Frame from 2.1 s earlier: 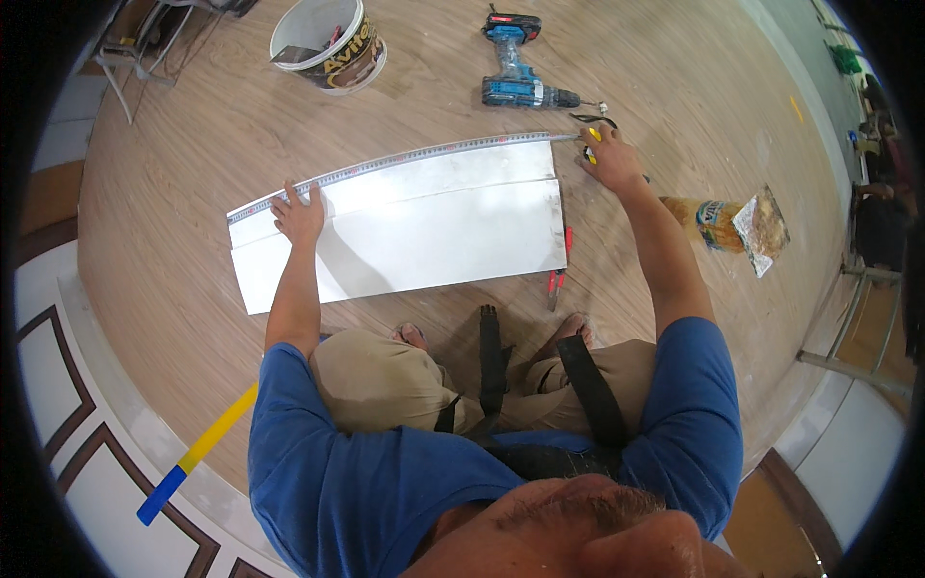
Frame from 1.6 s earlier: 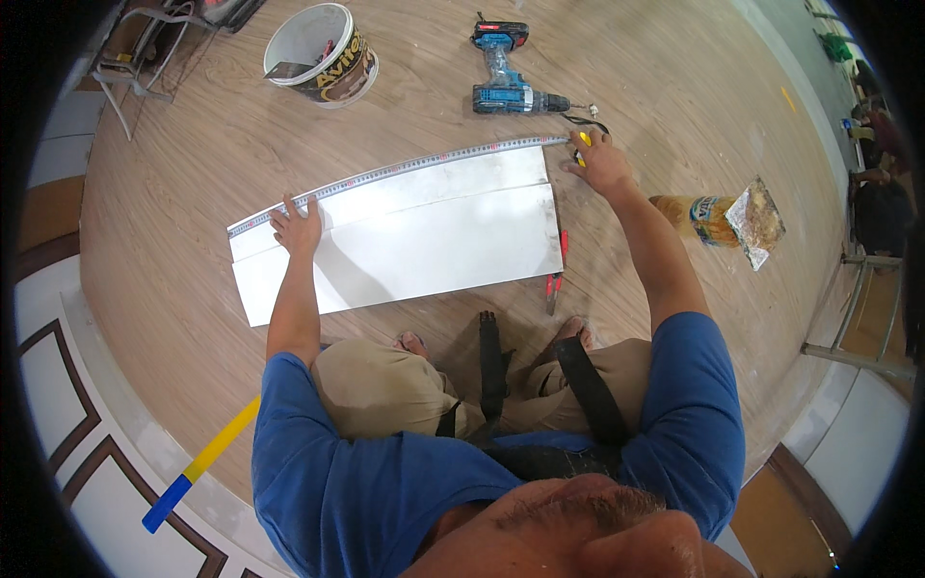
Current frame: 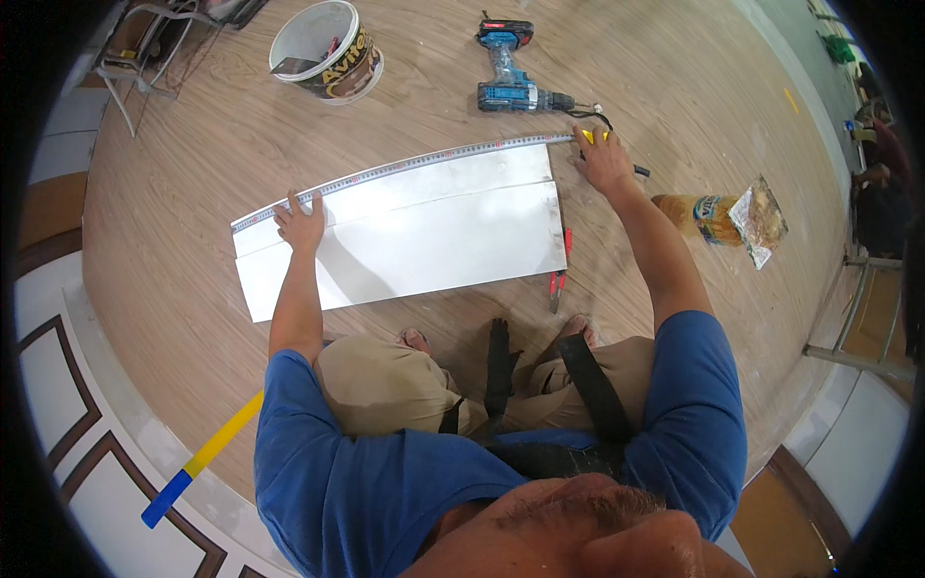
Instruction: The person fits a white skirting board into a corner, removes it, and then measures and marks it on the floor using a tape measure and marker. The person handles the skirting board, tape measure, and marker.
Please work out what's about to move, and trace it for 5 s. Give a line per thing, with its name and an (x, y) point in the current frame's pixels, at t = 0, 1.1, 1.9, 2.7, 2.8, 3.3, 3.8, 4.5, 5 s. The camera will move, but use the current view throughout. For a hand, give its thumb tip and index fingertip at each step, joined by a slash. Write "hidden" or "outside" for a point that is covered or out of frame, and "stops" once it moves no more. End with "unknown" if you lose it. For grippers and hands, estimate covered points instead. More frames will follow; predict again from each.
right hand: (576, 159)/(578, 125) (578, 159)/(577, 123) (579, 161)/(576, 123) (583, 165)/(575, 121) (583, 165)/(574, 120) (585, 166)/(574, 120) (584, 167)/(575, 121) (572, 169)/(560, 119) (566, 168)/(565, 119)

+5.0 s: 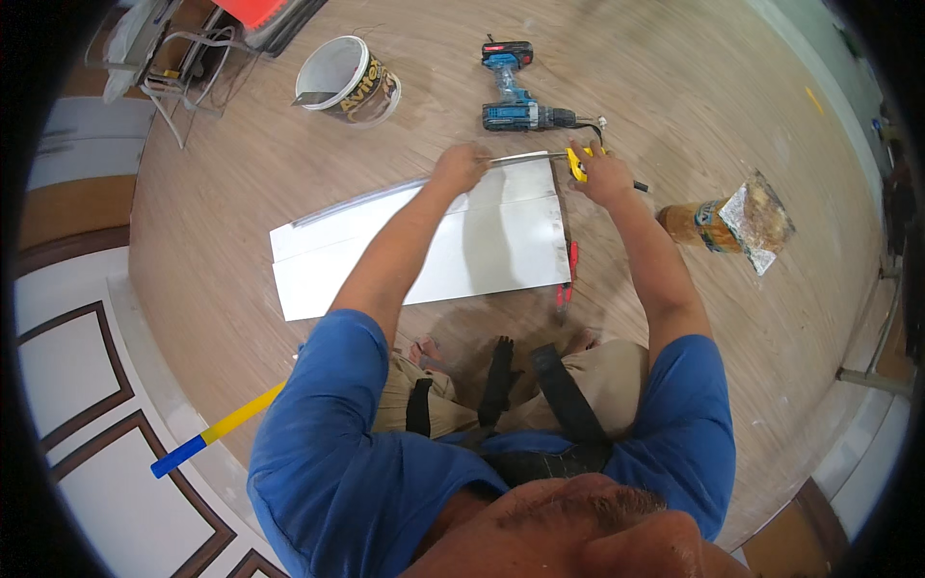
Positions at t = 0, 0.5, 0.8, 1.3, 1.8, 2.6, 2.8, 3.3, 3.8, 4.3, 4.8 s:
yellow tape measure: (581, 162) (570, 165) (576, 158) (581, 140) stops
white marker pen: (639, 186) (629, 183) (623, 181) (613, 178) (673, 152) (591, 150) (586, 150) (582, 146) stops
black marker cap: hidden hidden hidden (574, 190) (535, 202) (481, 221) stops
left hand: (488, 167)/(486, 155) (511, 172)/(504, 169) (527, 183)/(520, 175) (590, 190)/(587, 203) (558, 215)/(552, 250) (488, 225)/(473, 224) (487, 228)/(474, 229) stops
right hand: (576, 187)/(572, 138) (582, 183)/(582, 145) (580, 153)/(597, 154) (611, 151)/(597, 174) (664, 141)/(650, 152) (567, 145)/(565, 147) (564, 146)/(564, 146) stops

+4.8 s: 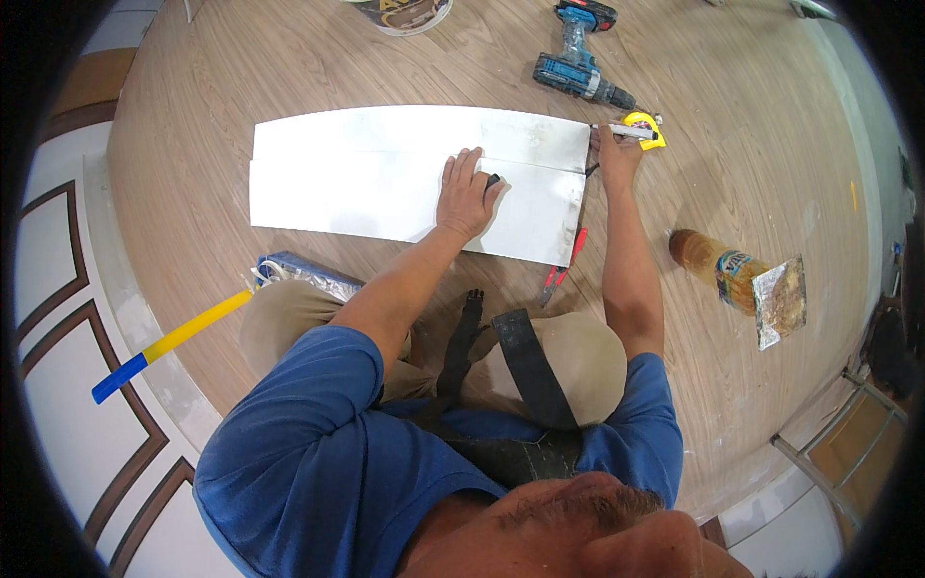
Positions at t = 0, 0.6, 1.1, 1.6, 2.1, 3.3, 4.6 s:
white marker pen: (629, 130) (627, 131) (625, 130) (622, 140) (620, 155) (620, 169) (624, 169)
right hand: (600, 123)/(603, 123) (599, 123)/(603, 120) (597, 124)/(600, 122) (594, 135)/(599, 135) (592, 151)/(595, 149) (591, 163)/(595, 161) (596, 168)/(597, 168)

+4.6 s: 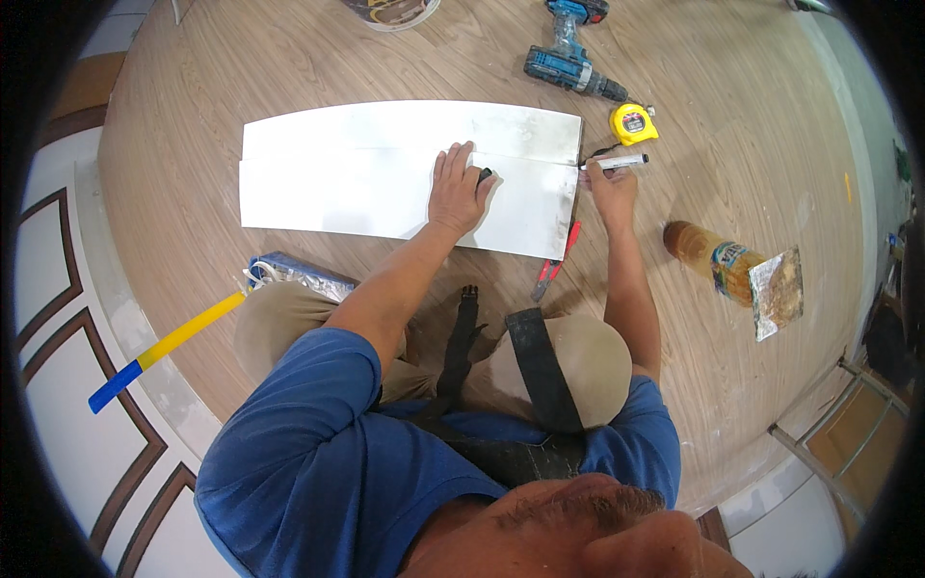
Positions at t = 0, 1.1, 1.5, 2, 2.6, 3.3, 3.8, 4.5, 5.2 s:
white marker pen: (617, 162) (616, 163) (617, 166) (615, 170) (615, 189) (607, 228) (604, 240) (597, 261) (627, 234)
black marker cap: (484, 173) (485, 174) (485, 173) (484, 173) (487, 172) (488, 173) (487, 172) (486, 171) (550, 202)
left hand: (492, 179)/(476, 176) (493, 179)/(478, 177) (493, 178)/(477, 176) (491, 178)/(476, 176) (493, 178)/(478, 176) (494, 178)/(479, 175) (494, 178)/(478, 173) (494, 177)/(477, 175) (555, 217)/(556, 202)
right hand: (589, 161)/(591, 161) (588, 161)/(590, 161) (589, 163)/(588, 164) (586, 168)/(587, 169) (586, 185)/(587, 186) (579, 225)/(581, 226) (576, 238)/(578, 237) (570, 258)/(573, 258) (614, 228)/(613, 221)

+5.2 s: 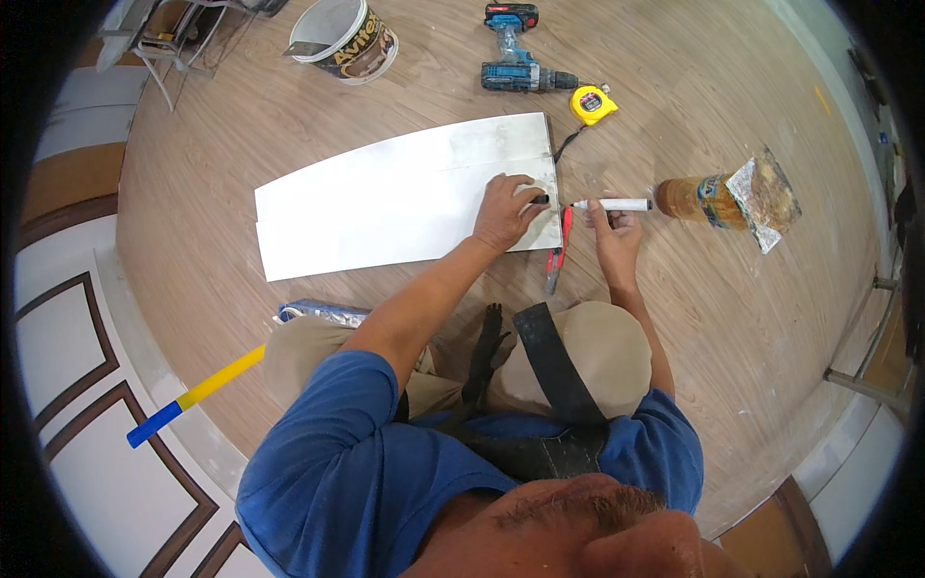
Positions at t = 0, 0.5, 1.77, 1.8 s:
white marker pen: (616, 205) (608, 207) (605, 186) (605, 186)
black marker cap: (541, 199) (561, 208) (597, 216) (597, 216)
left hand: (543, 208)/(540, 194) (561, 220)/(564, 202) (466, 150)/(444, 118) (455, 150)/(436, 120)
right hand: (597, 199)/(597, 195) (594, 202)/(591, 199) (607, 187)/(615, 188) (611, 189)/(619, 187)

